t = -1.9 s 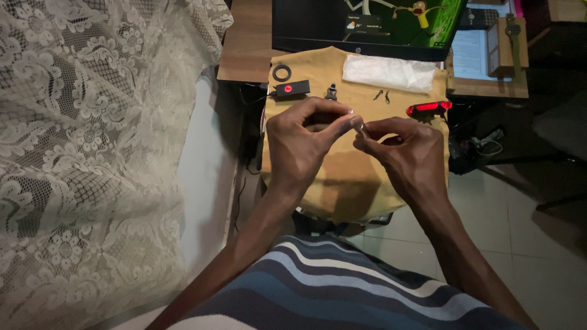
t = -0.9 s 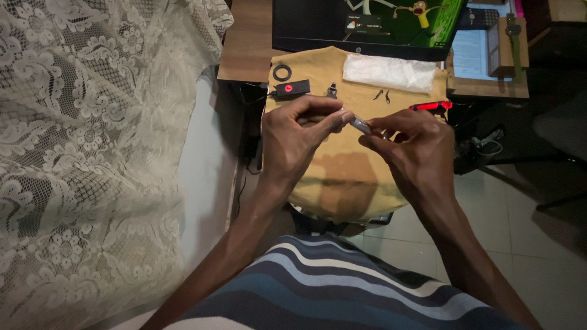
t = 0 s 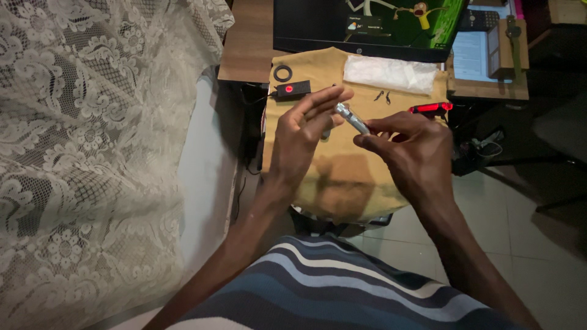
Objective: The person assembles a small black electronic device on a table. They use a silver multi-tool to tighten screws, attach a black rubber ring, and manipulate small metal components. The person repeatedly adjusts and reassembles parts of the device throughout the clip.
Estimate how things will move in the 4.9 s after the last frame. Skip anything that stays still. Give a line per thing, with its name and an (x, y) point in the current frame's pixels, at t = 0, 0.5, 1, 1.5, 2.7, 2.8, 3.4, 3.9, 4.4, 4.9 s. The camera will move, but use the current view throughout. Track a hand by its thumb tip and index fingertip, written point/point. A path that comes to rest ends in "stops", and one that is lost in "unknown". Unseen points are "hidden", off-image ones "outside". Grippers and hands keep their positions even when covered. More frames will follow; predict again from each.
left hand: (336, 112)/(341, 86) (343, 112)/(344, 103) (341, 107)/(342, 105) (329, 124)/(342, 93) (341, 108)/(341, 108) (343, 110)/(341, 110) (334, 103)/(341, 107) (344, 110)/(349, 98) (353, 107)/(347, 124) (352, 106)/(351, 122)
right hand: (362, 141)/(368, 124) (360, 143)/(368, 127) (358, 145)/(366, 131) (361, 144)/(368, 130) (358, 147)/(366, 132) (357, 146)/(366, 132) (357, 146)/(366, 135) (362, 145)/(370, 133) (362, 146)/(371, 136) (362, 146)/(365, 138)

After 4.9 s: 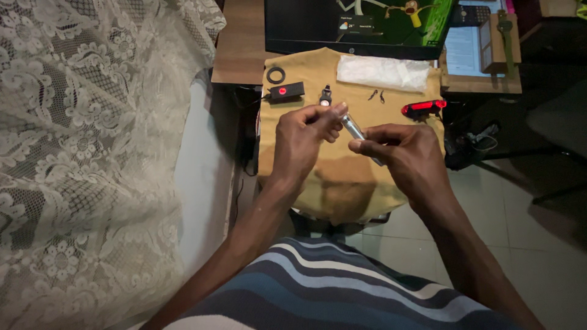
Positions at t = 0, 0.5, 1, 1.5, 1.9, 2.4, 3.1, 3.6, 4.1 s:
silver cylindrical screwdriver tool: (360, 137) (342, 123) (348, 97) (339, 84) stops
left hand: (343, 108)/(343, 124) (332, 95)/(330, 117) (330, 112)/(335, 119) (321, 126)/(329, 121) (321, 129)/(329, 123) (323, 130)/(330, 124) (327, 133)/(335, 130) (348, 132)/(344, 129) (325, 113)/(334, 129)
right hand: (355, 148)/(358, 139) (357, 150)/(364, 140) (360, 118)/(367, 110) (353, 100)/(358, 92) (355, 100)/(355, 91) (349, 101)/(353, 95) (347, 99)/(353, 92) (351, 106)/(353, 100) (364, 142)/(368, 154)

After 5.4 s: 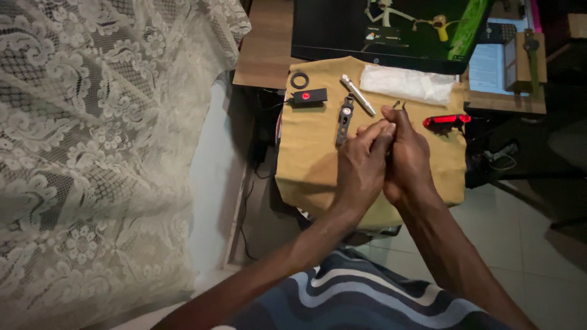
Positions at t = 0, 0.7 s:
left hand: (390, 129)/(392, 121) (336, 129)/(332, 145)
right hand: (393, 114)/(379, 121) (385, 134)/(383, 129)

